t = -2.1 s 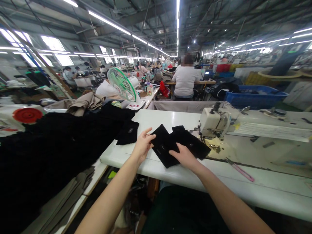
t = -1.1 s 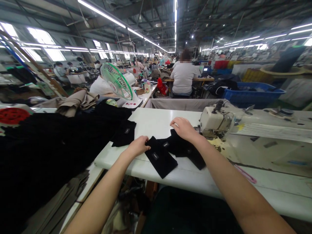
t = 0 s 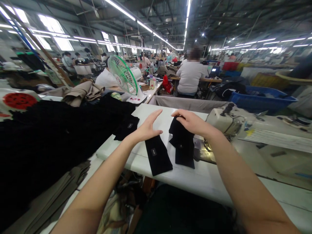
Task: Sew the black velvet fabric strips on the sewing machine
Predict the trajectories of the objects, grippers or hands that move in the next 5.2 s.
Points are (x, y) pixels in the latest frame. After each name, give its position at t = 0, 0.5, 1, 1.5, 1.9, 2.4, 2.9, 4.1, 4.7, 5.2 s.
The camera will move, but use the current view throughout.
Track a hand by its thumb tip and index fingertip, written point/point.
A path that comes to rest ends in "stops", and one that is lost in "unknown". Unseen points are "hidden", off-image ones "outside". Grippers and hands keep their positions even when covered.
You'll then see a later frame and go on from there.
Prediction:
black velvet strip with label: (179, 131) (164, 143) (159, 156) (160, 158) (161, 156) (164, 154) (164, 154) hidden hidden hidden
black velvet strip with label: (185, 153) (185, 153) (172, 137) (172, 137) (173, 136) (172, 136) (169, 132) (158, 141) (156, 147) (156, 147)
black velvet strip with label: hidden hidden (185, 154) (185, 154) (185, 154) (185, 154) (185, 154) (183, 146) (183, 139) (184, 140)
small metal thread snips: hidden hidden hidden hidden (173, 148) (177, 133) hidden hidden hidden hidden
left hand: (162, 133)/(163, 112) (163, 148)/(159, 153) (157, 159)/(150, 171) (159, 144)/(158, 140) (160, 135)/(155, 138) (157, 142)/(156, 136) (164, 137)/(166, 123) (167, 158)/(166, 148) (180, 148)/(178, 135) (176, 137)/(176, 139)
right hand: (177, 118)/(171, 117) (170, 121)/(166, 118) (165, 127)/(163, 127) (171, 135)/(175, 138) (171, 152)/(172, 156) (179, 136)/(178, 137) (176, 130)/(174, 131) (183, 130)/(180, 131) (189, 127)/(184, 126) (185, 126)/(187, 124)

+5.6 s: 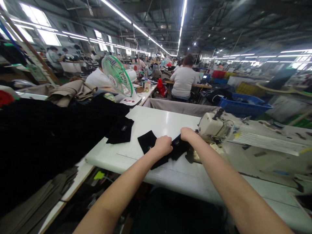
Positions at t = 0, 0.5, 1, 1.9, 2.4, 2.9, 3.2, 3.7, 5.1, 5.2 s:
black velvet strip with label: (179, 146) (174, 134) (180, 127) (171, 139) hidden hidden hidden hidden hidden hidden
black velvet strip with label: hidden hidden (182, 140) (182, 140) (184, 140) (186, 127) (181, 117) (168, 132) (144, 149) (145, 150)
small metal thread snips: hidden hidden hidden (169, 157) (170, 149) hidden hidden hidden hidden hidden
left hand: (170, 146)/(171, 146) (166, 140)/(169, 142) (174, 133)/(170, 133) (177, 124)/(182, 127) (189, 137)/(193, 135) (182, 117)/(180, 115) (174, 106)/(167, 103) (154, 126)/(150, 126) (157, 164)/(154, 168) (157, 164)/(156, 169)

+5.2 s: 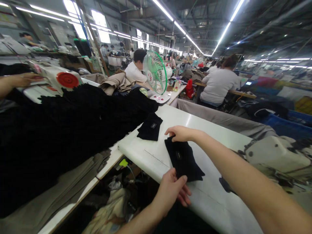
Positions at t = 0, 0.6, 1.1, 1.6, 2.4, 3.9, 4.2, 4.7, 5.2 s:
small stack of black velvet strips: (183, 159) (184, 162) (179, 150) (150, 125) hidden hidden hidden hidden hidden
thick stack of black velvet strips: (150, 127) (150, 127) (150, 127) (148, 128) (169, 146) (258, 206) (258, 210) (240, 200) (242, 224)
left hand: (190, 177)/(184, 179) (172, 147)/(170, 136) (167, 143)/(165, 139) (150, 134)/(146, 140) (172, 147)/(176, 130) (250, 213)/(243, 190) (250, 220)/(239, 193) (235, 212)/(225, 186) (224, 226)/(226, 200)
right hand: (175, 141)/(166, 135) (178, 145)/(182, 136) (189, 154)/(191, 151) (150, 111)/(152, 109) (176, 142)/(181, 130) outside outside outside outside

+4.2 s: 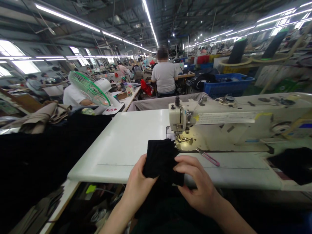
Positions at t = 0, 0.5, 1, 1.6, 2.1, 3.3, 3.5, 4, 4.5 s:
thick stack of black velvet strips: (162, 161) (149, 162) (149, 177) (159, 173) (143, 180) (154, 173) (155, 180) (152, 195) (154, 196)
left hand: (157, 170)/(155, 157) (145, 172)/(144, 159) (140, 186)/(144, 168) (151, 182)/(154, 166) (134, 182)/(142, 163) (153, 181)/(154, 166) (154, 187)/(154, 172) (141, 197)/(145, 177) (143, 196)/(147, 177)
right hand: (186, 180)/(177, 174) (169, 181)/(158, 172) (161, 194)/(153, 172) (167, 186)/(164, 175) (151, 186)/(144, 180) (163, 172)/(157, 168) (170, 184)/(162, 187) (178, 212)/(166, 222) (175, 214)/(165, 206)

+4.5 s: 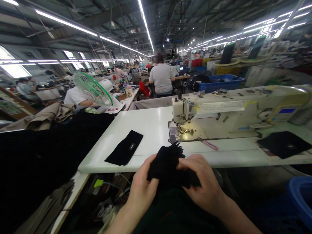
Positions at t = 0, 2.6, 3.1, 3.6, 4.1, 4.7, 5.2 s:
thick stack of black velvet strips: (167, 166) (87, 137) hidden hidden hidden hidden hidden
left hand: (156, 170)/(159, 156) (79, 131)/(85, 133) unknown
right hand: (186, 175)/(180, 164) (133, 139)/(138, 132) unknown

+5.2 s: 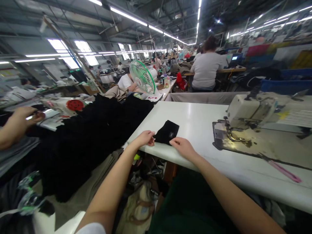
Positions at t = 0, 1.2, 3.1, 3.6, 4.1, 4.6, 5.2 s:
thin stack of black velvet strips: (166, 133) (168, 132) hidden hidden hidden (188, 103) (188, 103)
left hand: (157, 133)/(155, 136) (165, 134)/(160, 138) (300, 170)/outside (283, 161)/(289, 156) (297, 168)/(295, 165) (284, 172)/(296, 175) (248, 141)/(255, 143)
right hand: (171, 142)/(170, 146) (178, 134)/(176, 139) unknown

